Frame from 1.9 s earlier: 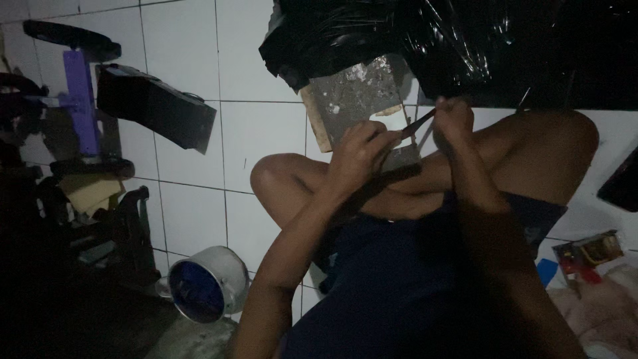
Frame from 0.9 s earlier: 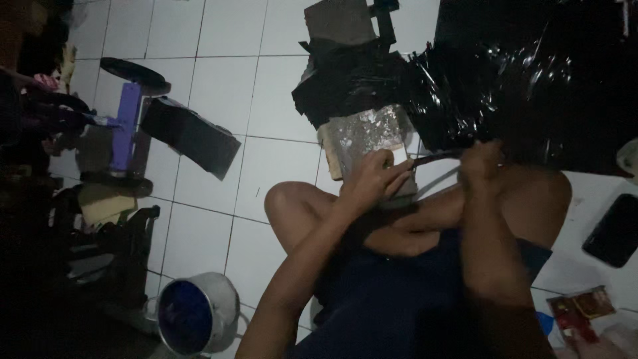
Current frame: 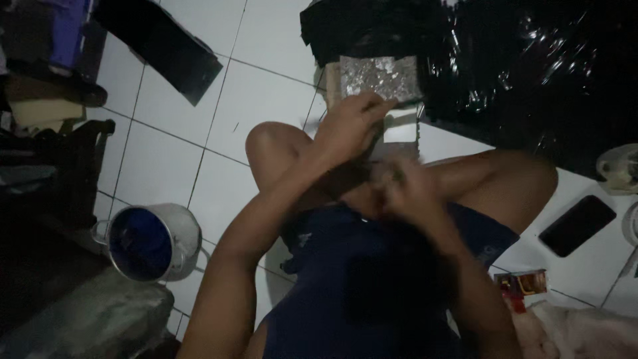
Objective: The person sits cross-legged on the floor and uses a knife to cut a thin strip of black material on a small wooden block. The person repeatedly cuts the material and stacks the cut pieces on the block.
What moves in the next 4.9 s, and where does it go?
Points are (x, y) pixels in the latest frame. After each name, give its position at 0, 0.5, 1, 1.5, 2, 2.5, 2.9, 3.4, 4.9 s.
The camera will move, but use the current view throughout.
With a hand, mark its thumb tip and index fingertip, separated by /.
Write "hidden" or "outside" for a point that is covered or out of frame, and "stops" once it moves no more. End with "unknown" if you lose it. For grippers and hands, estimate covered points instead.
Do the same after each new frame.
thin black plastic strip: (394, 125) (353, 129) (351, 134) (353, 138) (367, 146) (416, 136) (419, 137) (426, 136) hidden
left hand: (378, 121)/(394, 105) (394, 138)/(400, 119) (398, 142)/(403, 134) (394, 144)/(406, 136) (396, 143)/(407, 134) (396, 147)/(407, 135) (399, 143)/(410, 135) (399, 145)/(413, 134) (412, 148)/(422, 135)
right hand: (385, 172)/(385, 159) (409, 133)/(410, 122) (420, 138)/(412, 131) (433, 142)/(427, 121) (429, 121)/(427, 133) (435, 119)/(435, 129) (439, 114)/(440, 126) (451, 114)/(452, 121) (612, 83)/(607, 79)

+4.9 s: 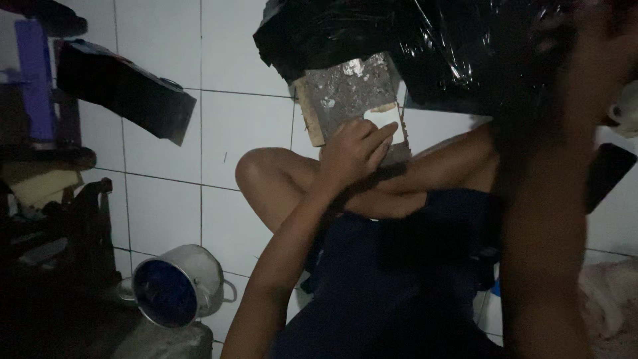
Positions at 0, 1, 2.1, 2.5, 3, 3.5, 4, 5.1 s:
thin black plastic strip: hidden hidden (373, 79) (370, 138) (360, 146) (355, 149) (355, 151) (404, 130)
left hand: (387, 142)/(395, 126) outside (349, 81)/(365, 63) (363, 155)/(361, 135) (382, 145)/(381, 130) (381, 151)/(382, 142) (385, 144)/(393, 135) (385, 145)/(390, 137)
right hand: (582, 28)/(577, 24) (439, 128)/(442, 123) (440, 125)/(439, 124) (404, 132)/(403, 115) (396, 136)/(392, 126) (418, 143)/(394, 134) (406, 120)/(408, 127) (423, 104)/(424, 113)

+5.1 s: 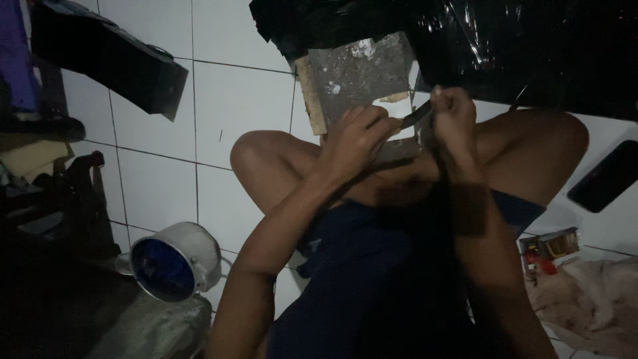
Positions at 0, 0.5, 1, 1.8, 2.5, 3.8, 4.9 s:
thin black plastic strip: (414, 117) (421, 113) (426, 111) (411, 137) (348, 128) (337, 145) (411, 122)
left hand: (393, 132)/(398, 124) (397, 132)/(404, 123) (395, 132)/(406, 123) (416, 113)/(427, 113) (385, 137)/(389, 116) (395, 137)/(406, 122) (388, 138)/(396, 129)
right hand: (436, 89)/(436, 99) (446, 90)/(445, 98) (459, 89)/(457, 97) (382, 208)/(387, 200) (408, 127)/(405, 110) (416, 108)/(418, 115) (434, 95)/(431, 106)

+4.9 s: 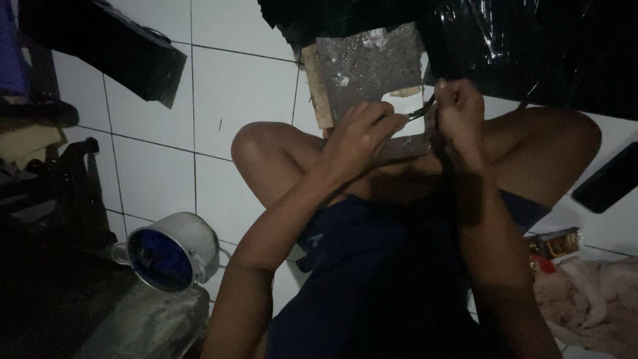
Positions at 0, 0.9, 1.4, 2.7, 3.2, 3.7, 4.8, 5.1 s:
left hand: (394, 129)/(404, 119) (396, 129)/(407, 122) (402, 129)/(414, 121) (404, 118)/(415, 104) outside outside (393, 119)/(400, 109) (381, 128)/(391, 113)
right hand: (443, 84)/(439, 96) (448, 77)/(444, 89) (455, 77)/(455, 86) (562, 24)/(564, 14) (489, 93)/(494, 90) (463, 129)/(460, 129) (463, 124)/(464, 114) (419, 124)/(417, 107)

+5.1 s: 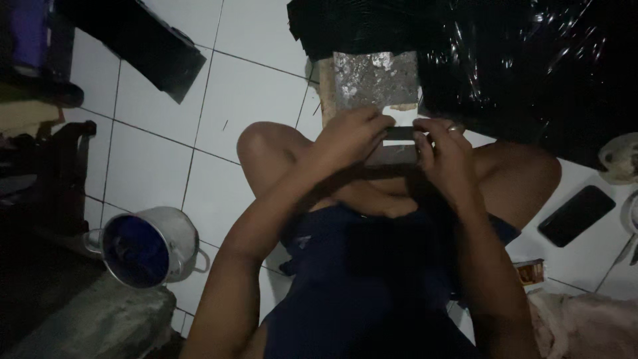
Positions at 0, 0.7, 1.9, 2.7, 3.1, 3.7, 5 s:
thin black plastic strip: (391, 133) (374, 137) (418, 129) (425, 130) (424, 132) (426, 131) (353, 132)
left hand: (383, 134)/(393, 121) (387, 142)/(399, 134) (397, 140)/(405, 131) (404, 143)/(416, 132) (404, 144)/(418, 133) (412, 149)/(426, 136) (372, 144)/(378, 126)
right hand: (416, 133)/(416, 118) (431, 145)/(412, 131) (437, 109)/(435, 119) (444, 107)/(446, 115) (447, 107)/(446, 114) (458, 111)/(457, 119) (413, 140)/(411, 127)

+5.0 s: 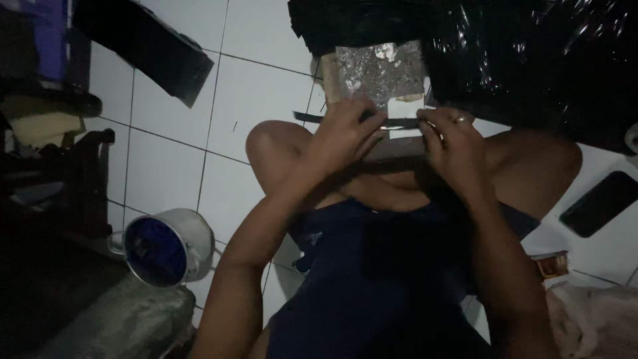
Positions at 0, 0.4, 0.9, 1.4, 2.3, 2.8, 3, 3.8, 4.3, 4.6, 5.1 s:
thin black plastic strip: (361, 122) (355, 131) (352, 133) (358, 136) (417, 125) (420, 124) (425, 124) (431, 123) stops
left hand: (381, 133)/(387, 114) (400, 136)/(407, 120) (398, 141)/(405, 133) (408, 138)/(414, 128) (403, 134)/(410, 127) (408, 134)/(414, 126) (408, 136)/(414, 129) (413, 134)/(419, 127) (414, 136)/(420, 128) (416, 136)/(423, 128) (418, 137)/(426, 128)
right hand: (424, 126)/(422, 113) (420, 130)/(416, 118) (433, 134)/(420, 126) (445, 120)/(443, 110) (436, 108)/(435, 118) (439, 103)/(439, 112) (440, 102)/(441, 111) (446, 98)/(448, 106) (447, 99)/(451, 107) (448, 102)/(448, 112) (452, 103)/(455, 108)

